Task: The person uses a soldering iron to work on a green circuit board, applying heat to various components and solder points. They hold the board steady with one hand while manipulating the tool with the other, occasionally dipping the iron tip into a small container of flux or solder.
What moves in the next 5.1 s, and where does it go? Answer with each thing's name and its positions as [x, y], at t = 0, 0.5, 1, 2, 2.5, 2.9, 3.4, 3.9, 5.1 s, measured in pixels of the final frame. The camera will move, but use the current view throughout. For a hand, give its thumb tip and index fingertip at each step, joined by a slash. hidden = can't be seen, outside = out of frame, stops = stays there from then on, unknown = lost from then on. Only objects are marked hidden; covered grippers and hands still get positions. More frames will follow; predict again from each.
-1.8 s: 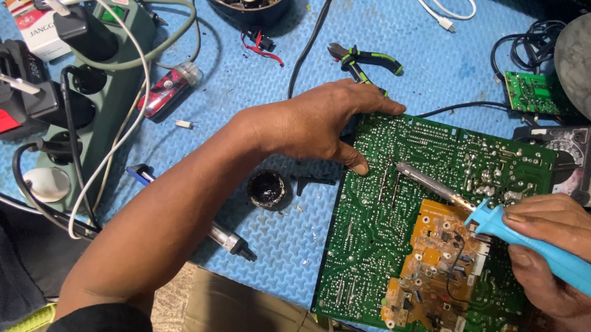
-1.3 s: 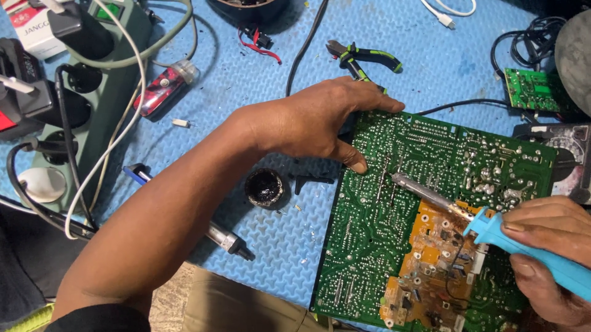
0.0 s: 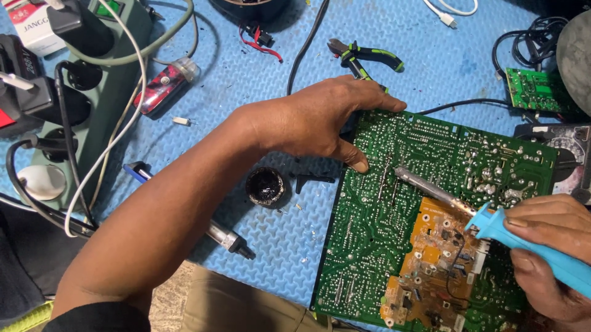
blue-handled soldering iron: [490, 224] [490, 228] [491, 227] [491, 221] [493, 234] [495, 238] [494, 241] [494, 239] [499, 224]
right hand: [514, 264]/[513, 223] [514, 277]/[509, 228] [516, 265]/[513, 227] [515, 257]/[513, 220] [516, 273]/[518, 230] [520, 278]/[514, 232] [522, 283]/[511, 236] [529, 266]/[519, 233] [530, 269]/[522, 220]

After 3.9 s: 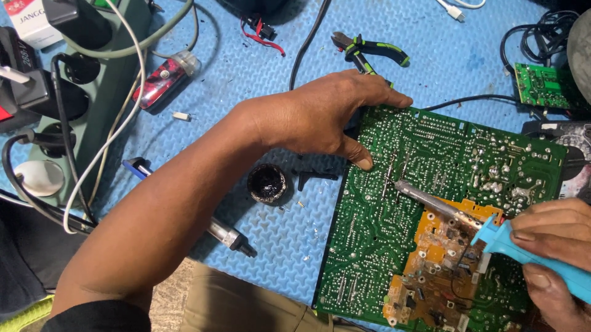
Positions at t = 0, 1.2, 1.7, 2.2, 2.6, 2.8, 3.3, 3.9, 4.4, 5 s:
blue-handled soldering iron: [496, 236] [501, 222] [520, 223] [516, 229] [518, 231] [520, 235] [518, 229] [515, 237] [518, 243] [516, 244]
right hand: [530, 264]/[521, 230] [531, 266]/[524, 218] [548, 254]/[544, 223] [542, 265]/[545, 228] [546, 267]/[545, 231] [545, 271]/[547, 233] [545, 265]/[547, 228] [546, 268]/[541, 233] [544, 273]/[542, 239] [549, 272]/[539, 239]

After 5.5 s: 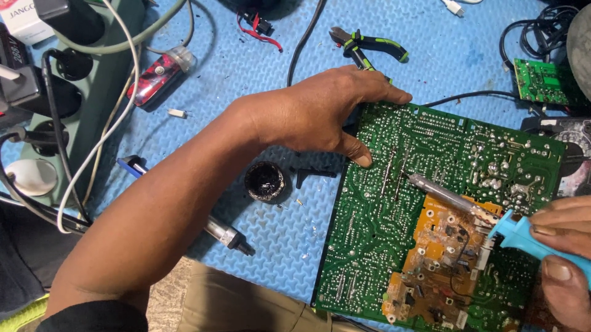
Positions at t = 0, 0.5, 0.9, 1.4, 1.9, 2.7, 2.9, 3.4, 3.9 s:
blue-handled soldering iron: [514, 232] [520, 228] [515, 227] [515, 223] [516, 220] [526, 227] [519, 235] [522, 229] [517, 229]
right hand: [539, 265]/[542, 229] [546, 265]/[546, 227] [538, 257]/[543, 222] [533, 259]/[543, 225] [535, 257]/[542, 220] [550, 257]/[549, 223] [544, 270]/[544, 231] [549, 262]/[547, 226] [544, 263]/[546, 230]

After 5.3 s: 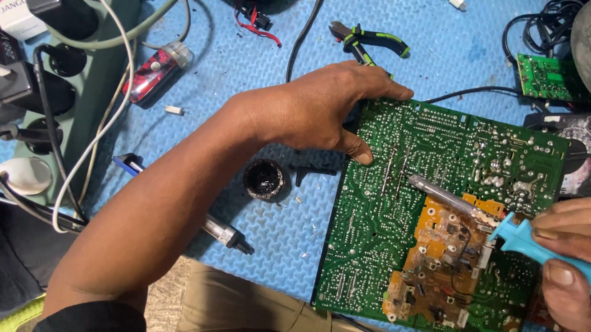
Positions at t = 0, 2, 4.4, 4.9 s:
blue-handled soldering iron: [515, 235] [516, 256] [516, 259] [523, 248]
right hand: [545, 267]/[543, 230] [550, 277]/[554, 226] [548, 271]/[547, 230] [554, 263]/[557, 223]

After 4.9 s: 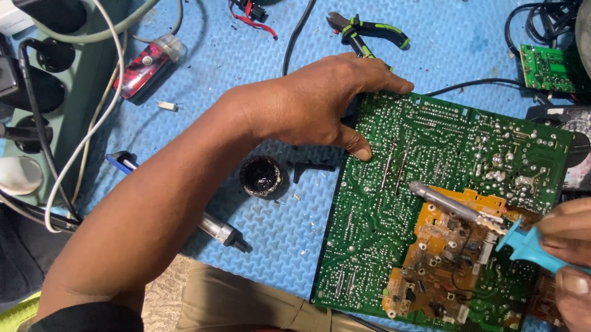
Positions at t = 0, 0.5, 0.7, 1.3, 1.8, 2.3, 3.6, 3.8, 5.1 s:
blue-handled soldering iron: [523, 243] [520, 241] [518, 241] [521, 231] [518, 228] [524, 229] [564, 184] [571, 177] [584, 200]
left hand: [365, 162]/[409, 89] [366, 162]/[410, 89] [365, 161]/[409, 88] [366, 163]/[409, 89] [367, 163]/[410, 90] [366, 162]/[409, 90] [370, 162]/[417, 90] [392, 150]/[433, 78] unknown

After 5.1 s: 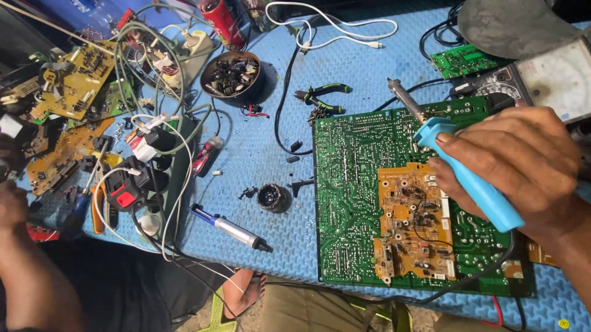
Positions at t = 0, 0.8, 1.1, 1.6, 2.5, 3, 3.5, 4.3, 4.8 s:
blue-handled soldering iron: [436, 136] [431, 136] [441, 133] [433, 137] [441, 150] [426, 159] [462, 170] [457, 178] [454, 180]
right hand: [431, 161]/[439, 141] [428, 163]/[436, 141] [456, 174]/[445, 135] [453, 177]/[445, 134] [464, 161]/[459, 143] [446, 172]/[437, 151] [491, 196]/[477, 160] [483, 210]/[470, 173] [482, 210]/[465, 175]

